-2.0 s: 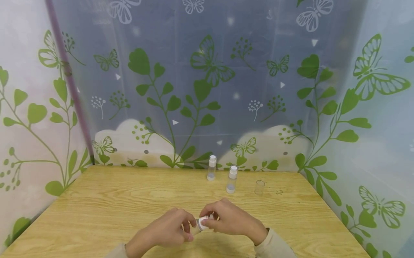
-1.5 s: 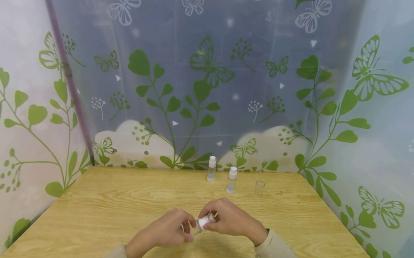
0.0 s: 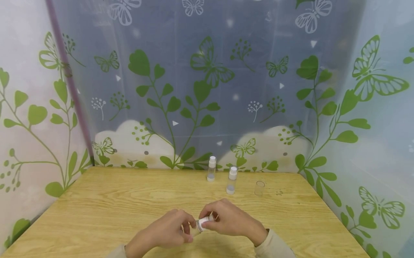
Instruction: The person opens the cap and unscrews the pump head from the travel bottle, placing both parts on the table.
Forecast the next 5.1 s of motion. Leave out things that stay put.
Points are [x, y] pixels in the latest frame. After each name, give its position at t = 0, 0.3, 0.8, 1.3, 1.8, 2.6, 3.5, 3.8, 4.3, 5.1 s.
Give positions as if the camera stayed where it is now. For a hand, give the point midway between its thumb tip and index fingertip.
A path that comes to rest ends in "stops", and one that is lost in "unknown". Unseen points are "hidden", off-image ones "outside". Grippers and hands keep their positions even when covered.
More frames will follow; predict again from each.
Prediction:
white pump head: [204, 223] [204, 223] [204, 222] [204, 224] [205, 223] [204, 225] [204, 222] [205, 221] [207, 215] [225, 197]
right hand: [200, 218] [201, 220] [201, 219] [200, 215] [201, 219] [199, 215] [200, 218] [200, 218] [202, 214] [219, 194]

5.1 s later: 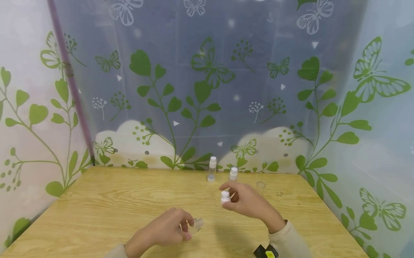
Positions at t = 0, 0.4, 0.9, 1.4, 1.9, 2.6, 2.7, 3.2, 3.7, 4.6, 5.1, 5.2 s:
white pump head: [226, 197] [241, 190] [243, 190] [242, 192] stops
right hand: [220, 194] [235, 189] [239, 186] stops

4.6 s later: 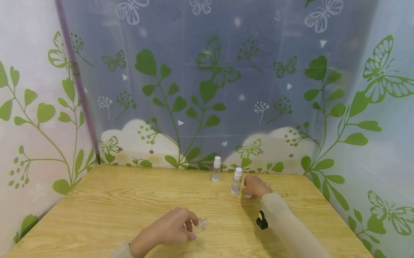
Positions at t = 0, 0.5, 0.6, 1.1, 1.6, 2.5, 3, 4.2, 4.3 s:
clear travel bottle body: [198, 226] [198, 226] [197, 226] [184, 205] [172, 186] [168, 181] stops
left hand: [198, 228] [198, 228] [198, 227] [190, 203] [176, 181] [179, 161] [214, 176] [233, 185] [230, 185]
right hand: [244, 186] [244, 186] [244, 186] [245, 183] [247, 187] [255, 190] [258, 196] [259, 207] [259, 207]

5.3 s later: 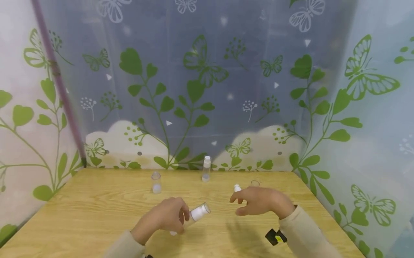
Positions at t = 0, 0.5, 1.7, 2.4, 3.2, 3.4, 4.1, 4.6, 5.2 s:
clear travel bottle with white pump: [190, 219] [192, 231] [192, 233] [193, 234] [195, 231] [195, 232] [195, 232] [194, 231] [189, 232]
clear plastic cap: [201, 211] [204, 225] [206, 226] [206, 227] [208, 224] [208, 224] [208, 224] [207, 223] [203, 222]
left hand: [185, 223] [187, 235] [189, 234] [192, 234] [194, 232] [195, 232] [196, 231] [193, 232] [189, 231]
right hand: [231, 206] [216, 211] [209, 215] [205, 221] [204, 221] [204, 221] [202, 224] [202, 222] [199, 221]

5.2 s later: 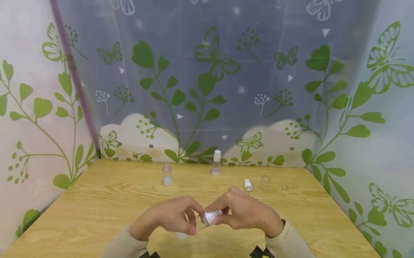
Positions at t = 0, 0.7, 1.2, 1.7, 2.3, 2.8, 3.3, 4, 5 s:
clear travel bottle with white pump: [200, 224] [193, 219] stops
clear plastic cap: [214, 216] [222, 214] [223, 214] [231, 213] [243, 205] [246, 199] [251, 195] [258, 193] [268, 193]
left hand: [200, 223] [193, 221] stops
right hand: [209, 214] [220, 211] [221, 212] [229, 210] [239, 203] [243, 198] [248, 195] [255, 191] [264, 192]

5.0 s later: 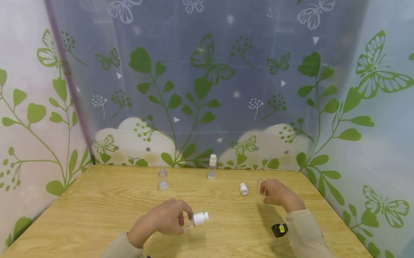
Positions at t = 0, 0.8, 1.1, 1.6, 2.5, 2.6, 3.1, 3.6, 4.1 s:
right hand: [259, 195] [260, 196] [261, 198] [261, 197] [223, 202] [219, 204] [208, 213] [204, 217] [204, 219]

